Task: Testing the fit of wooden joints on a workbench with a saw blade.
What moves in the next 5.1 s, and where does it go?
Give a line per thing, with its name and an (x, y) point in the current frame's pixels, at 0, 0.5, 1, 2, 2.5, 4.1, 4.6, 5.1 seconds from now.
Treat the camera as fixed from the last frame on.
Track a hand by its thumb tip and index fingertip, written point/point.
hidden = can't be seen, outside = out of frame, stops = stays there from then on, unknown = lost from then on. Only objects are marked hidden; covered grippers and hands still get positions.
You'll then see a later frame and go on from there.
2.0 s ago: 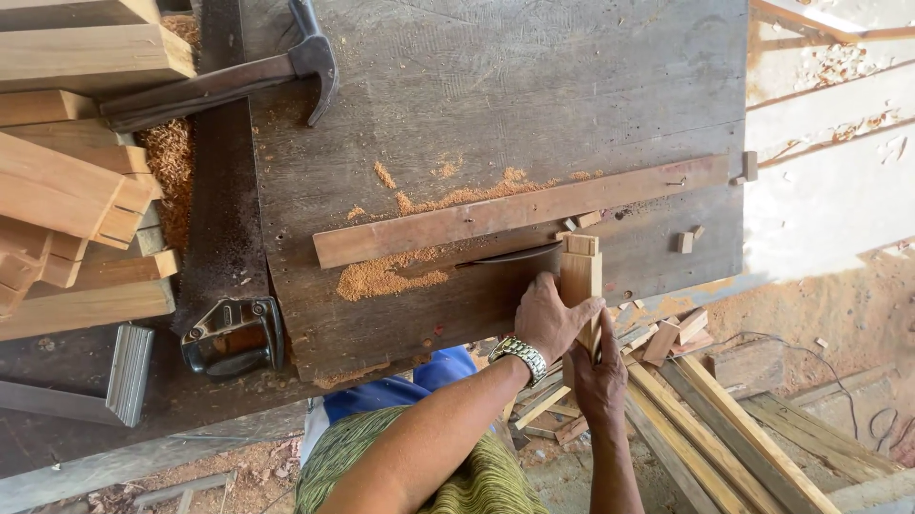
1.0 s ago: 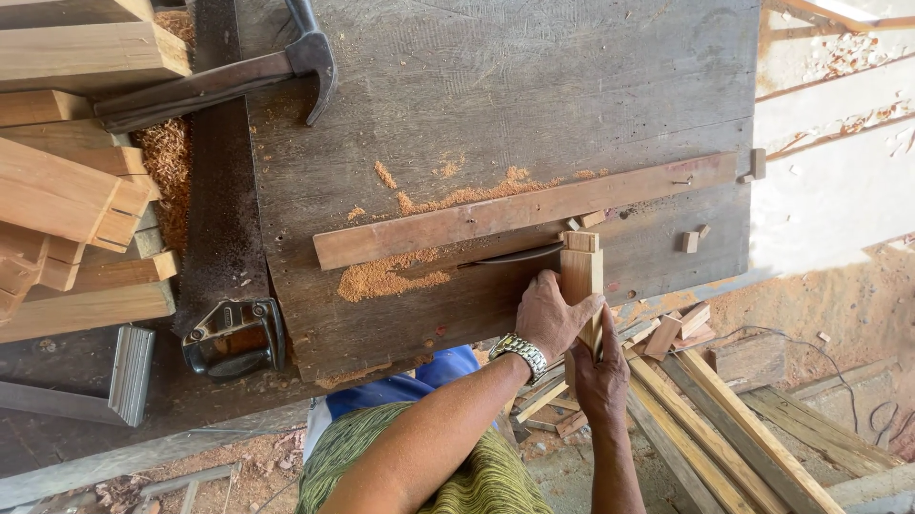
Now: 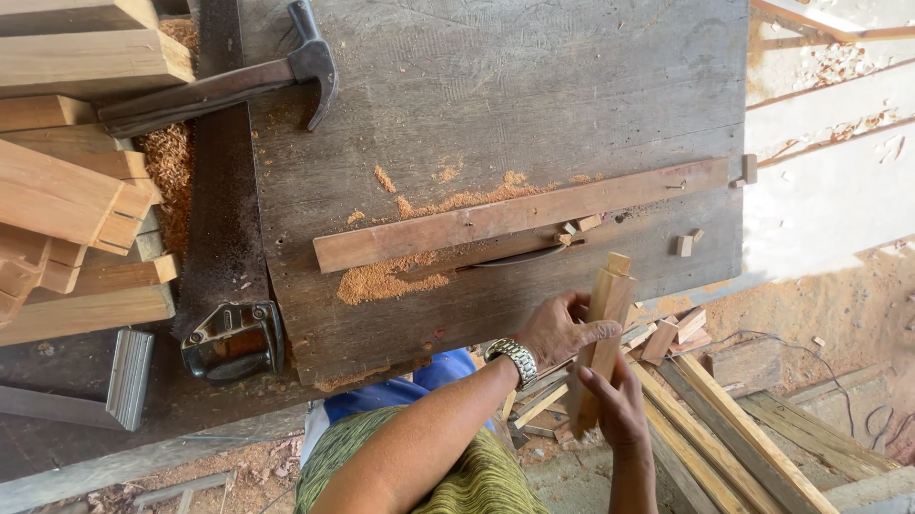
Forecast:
short wooden piece with tenon ends: (600, 340) (582, 300) (580, 300) (577, 301) (580, 301) outside outside outside
left hand: (619, 333)/(598, 307) (608, 310)/(562, 288) (606, 307)/(559, 287) (603, 307)/(556, 289) (603, 308)/(560, 292) outside outside outside
right hand: (583, 374)/(590, 342) (569, 337)/(584, 338) stops

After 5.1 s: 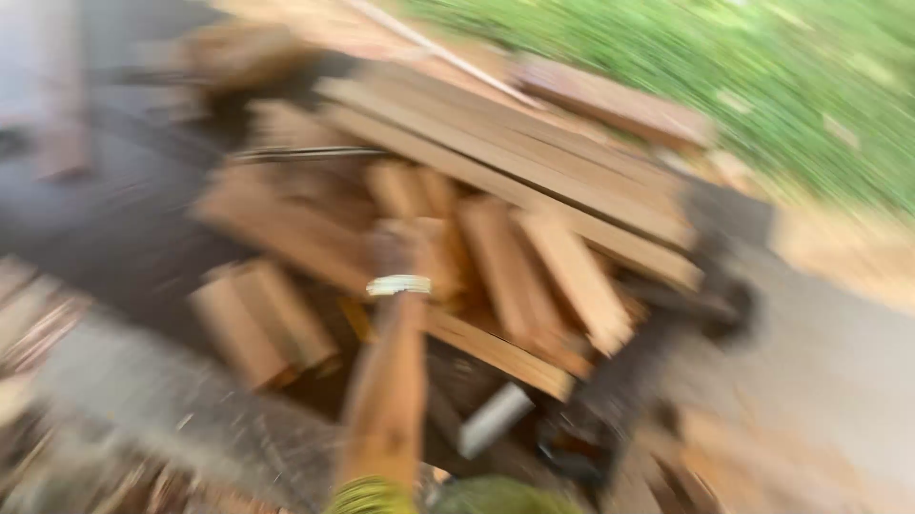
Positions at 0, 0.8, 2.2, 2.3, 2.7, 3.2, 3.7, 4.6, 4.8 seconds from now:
short wooden piece with tenon ends: (412, 221) outside outside outside outside outside outside outside outside
left hand: (414, 222)/(408, 235) outside outside outside outside outside outside outside outside
right hand: (644, 498)/(643, 472) outside outside outside outside outside outside outside outside

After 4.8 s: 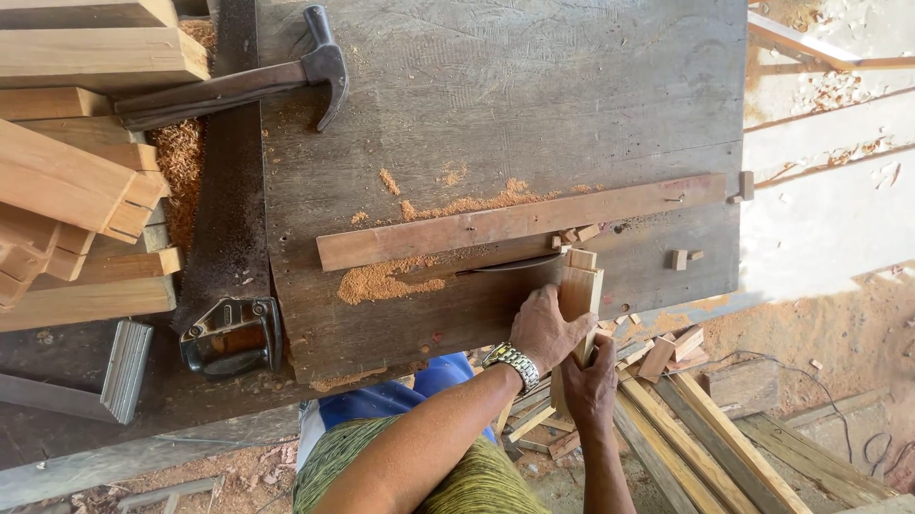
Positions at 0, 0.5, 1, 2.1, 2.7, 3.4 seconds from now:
short wooden piece with tenon ends: (578, 317) (577, 312) (577, 312) (575, 312) (671, 397) (602, 341)
left hand: (597, 320)/(558, 300) (599, 313)/(559, 296) (598, 310)/(557, 293) (594, 311)/(552, 295) (665, 430)/(652, 370) (609, 345)/(571, 325)
right hand: (562, 347)/(587, 342) (564, 344)/(589, 333) (565, 345)/(591, 333) (564, 346)/(589, 335) (683, 420)/(666, 416) (589, 355)/(618, 331)

